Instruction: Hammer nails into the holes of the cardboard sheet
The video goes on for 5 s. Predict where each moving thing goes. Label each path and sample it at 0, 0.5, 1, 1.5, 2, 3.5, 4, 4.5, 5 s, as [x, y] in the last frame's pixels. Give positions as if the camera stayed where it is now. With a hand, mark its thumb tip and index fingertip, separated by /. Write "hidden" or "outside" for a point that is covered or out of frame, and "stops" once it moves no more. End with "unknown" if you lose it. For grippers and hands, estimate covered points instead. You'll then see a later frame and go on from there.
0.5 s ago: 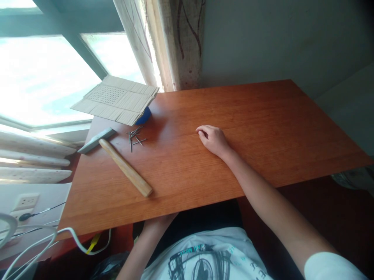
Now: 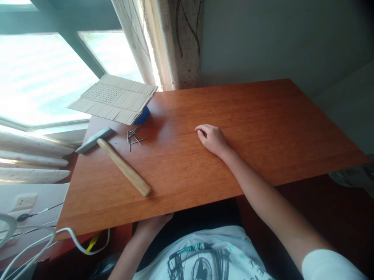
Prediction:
left hand: [170, 207]/[170, 201] [173, 221]/[173, 212] [173, 221]/[173, 212] [173, 220]/[173, 211] [175, 219]/[174, 212] unknown

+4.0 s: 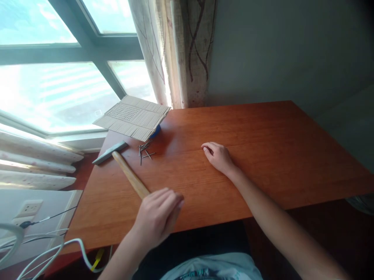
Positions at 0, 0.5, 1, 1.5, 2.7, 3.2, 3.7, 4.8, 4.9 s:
perforated cardboard sheet: [133, 117] [133, 117] [133, 117] [132, 113] [195, 136] stops
wooden-handled hammer: [129, 173] [129, 173] [129, 173] [129, 173] [129, 173] [126, 177] [121, 183] [263, 156] [257, 155]
left hand: [179, 204]/[183, 206] [155, 133]/[152, 126] [143, 136]/[141, 128] [148, 120]/[145, 117] [129, 152]/[122, 155] unknown
right hand: [206, 148]/[201, 149] [206, 149]/[201, 150] [205, 149]/[201, 150] [206, 149]/[201, 150] [227, 132]/[223, 133] [225, 136]/[222, 134] [249, 131]/[244, 129] [243, 129]/[244, 135] [240, 131]/[241, 136]

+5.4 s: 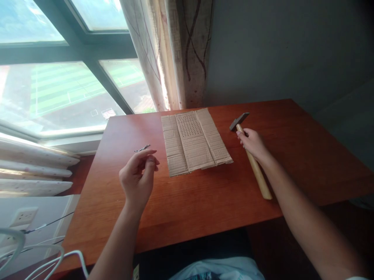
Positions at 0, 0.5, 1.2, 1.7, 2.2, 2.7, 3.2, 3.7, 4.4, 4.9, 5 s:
perforated cardboard sheet: [195, 141] [195, 141] [195, 141] [192, 145] [189, 155] stops
bunch of metal nails: [143, 149] [143, 149] [143, 149] [143, 149] [143, 149] [143, 149] [143, 149] [142, 157] stops
left hand: [153, 158]/[155, 153] [156, 158]/[158, 153] [160, 145]/[168, 141] [174, 151]/[177, 143] [171, 163]/[172, 154] [149, 158]/[151, 151] [141, 163]/[136, 166] [139, 165]/[137, 167] [145, 160]/[144, 161] [148, 164]/[148, 163] [147, 164]/[148, 164]
right hand: [237, 132]/[238, 138] [237, 133]/[239, 139] [237, 128]/[233, 126] [213, 145]/[206, 141] [211, 153]/[205, 144] [241, 135]/[235, 133] [249, 133]/[244, 134] [249, 134]/[244, 135] stops

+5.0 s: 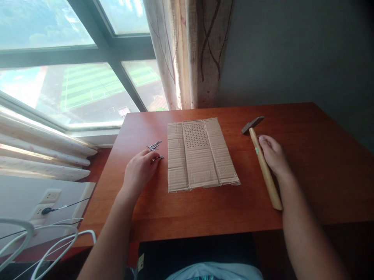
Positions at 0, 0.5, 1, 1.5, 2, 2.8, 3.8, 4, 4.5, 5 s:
bunch of metal nails: [155, 150] [155, 151] [156, 151] [155, 152] [158, 157] [158, 157] [157, 163] stops
left hand: [158, 159]/[159, 159] [147, 149]/[151, 147] [144, 151]/[150, 151] [144, 154]/[146, 152] [134, 159]/[140, 160] [131, 164]/[137, 167] [155, 165]/[155, 160] [158, 171]/[155, 159] [160, 169]/[157, 156] [158, 164]/[158, 157]

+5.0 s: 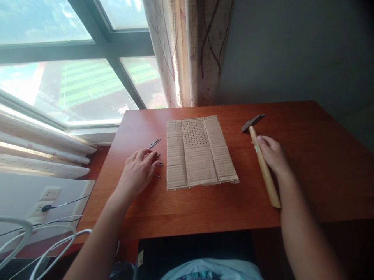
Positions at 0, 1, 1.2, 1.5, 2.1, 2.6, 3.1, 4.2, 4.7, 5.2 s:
left hand: [157, 162]/[157, 155] [154, 155]/[153, 156] [152, 159]/[155, 157] [152, 173]/[155, 155] [162, 161]/[161, 159] [156, 159]/[156, 157] [155, 145]/[158, 146] [137, 160]/[137, 160] [142, 158]/[146, 154] [152, 151]/[154, 150]

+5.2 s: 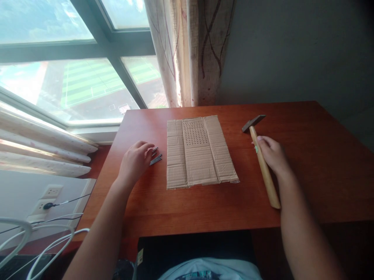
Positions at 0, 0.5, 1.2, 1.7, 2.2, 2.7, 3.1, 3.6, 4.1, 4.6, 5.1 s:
single metal nail: hidden hidden hidden hidden hidden hidden [153, 155] [154, 155] [154, 155] [151, 152] [177, 134]
left hand: [153, 151]/[154, 150] [159, 162]/[157, 158] [163, 151]/[164, 147] [160, 151]/[160, 145] [157, 163]/[156, 155] [151, 159]/[153, 158] [152, 156]/[153, 158] [153, 155]/[153, 158] [153, 155]/[153, 159] [153, 153]/[152, 153] [179, 139]/[179, 139]
right hand: [258, 138]/[252, 141] [258, 138]/[253, 141] [258, 138]/[253, 141] [258, 138]/[252, 141] [258, 137]/[253, 142] [258, 138]/[253, 141] [258, 138]/[253, 142] [258, 138]/[252, 142] [258, 138]/[252, 142] [259, 137]/[255, 139] [225, 146]/[221, 135]

